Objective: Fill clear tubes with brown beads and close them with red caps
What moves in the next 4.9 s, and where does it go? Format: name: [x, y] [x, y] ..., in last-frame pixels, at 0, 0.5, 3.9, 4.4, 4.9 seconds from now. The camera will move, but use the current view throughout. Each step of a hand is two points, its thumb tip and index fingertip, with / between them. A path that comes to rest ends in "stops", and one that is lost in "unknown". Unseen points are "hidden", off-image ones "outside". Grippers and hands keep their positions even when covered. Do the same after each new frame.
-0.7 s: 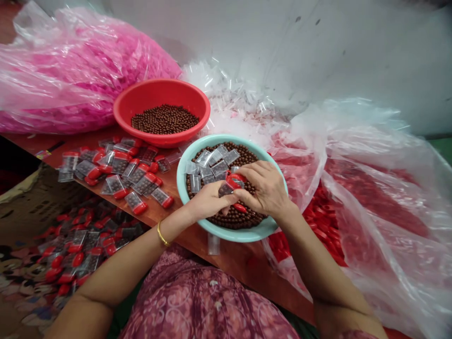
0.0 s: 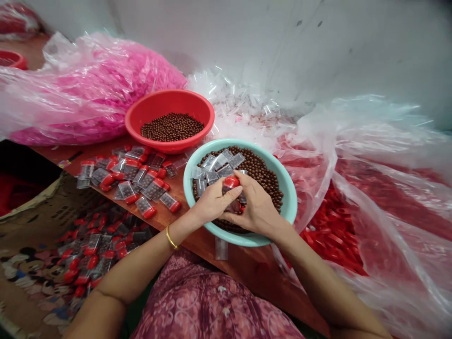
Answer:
red cap: hidden [239, 208] hidden hidden [264, 178]
left hand: [241, 186]/[237, 187] [151, 178]/[144, 172] unknown
right hand: [224, 208]/[233, 173] [243, 213]/[246, 212] unknown

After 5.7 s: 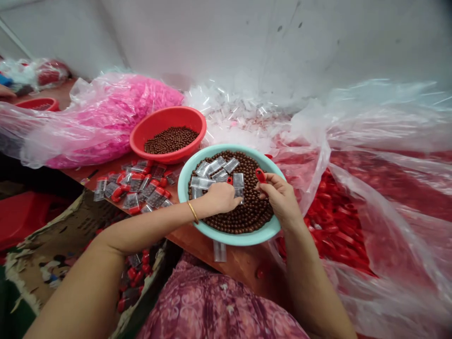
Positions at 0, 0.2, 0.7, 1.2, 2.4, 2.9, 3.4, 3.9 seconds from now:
clear tube of brown beads: hidden hidden [236, 206] [252, 187] [225, 188] [223, 192] [224, 198] [222, 193]
red cap: [260, 175] [259, 176] [261, 175] [268, 173] [254, 178] [253, 179] [237, 188] [242, 184]
left hand: [243, 198]/[229, 196] [243, 198]/[232, 197] [237, 212]/[234, 215] [254, 195]/[254, 191] [234, 198]/[232, 191] [231, 196]/[228, 197] [230, 207]/[231, 198] [229, 202]/[226, 199]
right hand: [259, 184]/[257, 179] [259, 185]/[257, 180] [261, 184]/[259, 179] [267, 181]/[265, 177] [256, 182]/[253, 179] [254, 183]/[252, 180] [243, 190]/[234, 184] [245, 189]/[239, 179]

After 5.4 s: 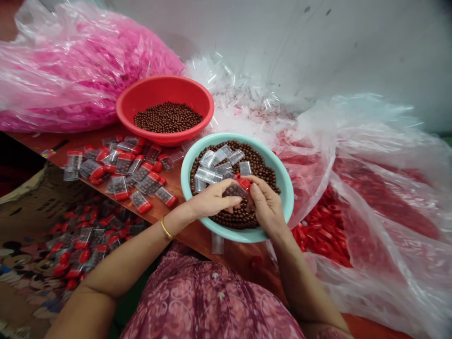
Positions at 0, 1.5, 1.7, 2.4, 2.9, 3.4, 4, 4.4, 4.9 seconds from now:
clear tube of brown beads: [234, 190] [236, 201] [235, 199] [230, 198] [231, 191] [230, 202] [231, 193] [225, 188] [226, 188]
red cap: [244, 184] [246, 196] [243, 193] [236, 196] [236, 187] [237, 197] [238, 189] [232, 180] [231, 181]
left hand: [244, 202]/[241, 196] [247, 212]/[246, 203] [241, 210]/[241, 202] [232, 210]/[233, 207] [249, 195]/[231, 205] [249, 213]/[239, 205] [238, 206]/[235, 196] [238, 201]/[240, 176] [239, 186]/[236, 168]
right hand: [252, 184]/[242, 179] [250, 211]/[237, 183] [245, 205]/[235, 181] [242, 208]/[235, 186] [240, 204]/[233, 179] [241, 188]/[230, 186] [245, 188]/[228, 172] [252, 187]/[245, 173] [218, 206]/[227, 180]

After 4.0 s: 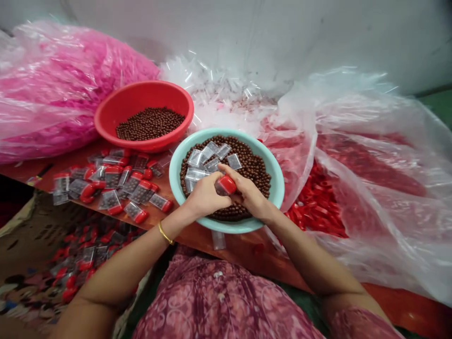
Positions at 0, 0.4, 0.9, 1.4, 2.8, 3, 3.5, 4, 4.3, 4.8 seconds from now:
red cap: [227, 184] [218, 176] [219, 178] hidden hidden hidden hidden hidden hidden hidden
clear tube of brown beads: hidden hidden hidden hidden [236, 179] [243, 169] [248, 173] [251, 171] [248, 169] [245, 176]
red cap: hidden hidden hidden [227, 173] [261, 164] [267, 161] [268, 165] [265, 164] [270, 161] [251, 171]
left hand: [230, 200]/[226, 191] [226, 195]/[226, 170] [226, 181]/[222, 164] [135, 190]/[126, 178] [243, 178]/[241, 179] [244, 177]/[244, 170] [256, 179]/[253, 172] [257, 182]/[260, 173] [251, 183]/[257, 166] [255, 185]/[253, 180]
right hand: [231, 182]/[215, 169] [239, 180]/[231, 167] [209, 204]/[215, 177] [231, 177]/[226, 178] [266, 172]/[262, 160] [269, 170]/[266, 156] [273, 169]/[260, 162] [271, 167]/[261, 160] [273, 165]/[264, 158] [258, 179]/[245, 164]

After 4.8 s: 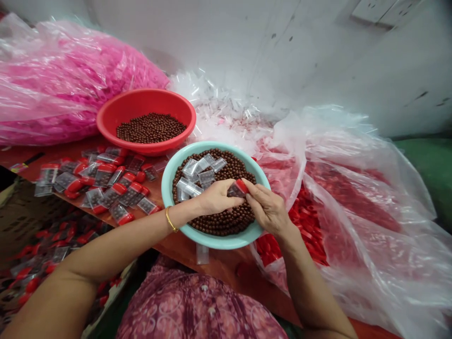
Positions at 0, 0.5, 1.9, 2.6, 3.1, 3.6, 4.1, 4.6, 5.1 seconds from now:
clear tube of brown beads: [235, 190] [241, 199] hidden hidden hidden hidden hidden hidden hidden
red cap: [242, 186] [248, 197] hidden hidden hidden hidden hidden hidden hidden
handful of red caps: hidden hidden hidden hidden [331, 205] [274, 180] [234, 180] stops
clear tube of brown beads: hidden hidden hidden hidden hidden hidden [218, 173] [226, 184] [236, 196]
red cap: hidden hidden hidden hidden hidden hidden hidden [264, 173] [257, 162]
left hand: [244, 201]/[242, 195] [249, 213]/[244, 209] unknown
right hand: [247, 195]/[237, 179] [277, 184]/[250, 182] outside [276, 201]/[290, 185] [311, 198]/[316, 198] [271, 179]/[270, 168] [239, 166]/[241, 153] [254, 169]/[250, 166] [253, 167]/[250, 158]

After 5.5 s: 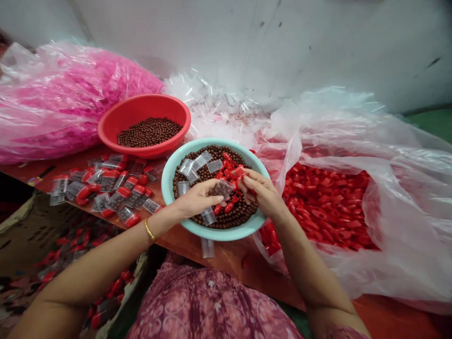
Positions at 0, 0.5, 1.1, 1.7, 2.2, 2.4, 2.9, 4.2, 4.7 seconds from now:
clear tube of brown beads: [223, 189] [217, 194] [210, 190] [215, 200] [218, 204] [213, 201] [218, 208] hidden hidden
red cap: [238, 173] [225, 186] [216, 182] [222, 195] [223, 200] [218, 198] [221, 205] hidden hidden
clear tube of brown beads: hidden [181, 191] [181, 191] [181, 191] [181, 191] [181, 191] [181, 191] [183, 192] [227, 185]
left hand: [231, 201]/[230, 190] [226, 202]/[222, 199] [222, 194]/[219, 194] [225, 207]/[220, 208] [226, 213]/[221, 206] [221, 211]/[218, 208] [221, 218]/[221, 214] [176, 196]/[174, 197] [218, 186]/[219, 182]
right hand: [242, 176]/[232, 175] [228, 190]/[217, 181] [226, 195]/[212, 179] [231, 208]/[216, 193] [230, 210]/[217, 196] [228, 208]/[215, 190] [230, 198]/[219, 185] [233, 193]/[233, 194] [238, 185]/[236, 181]

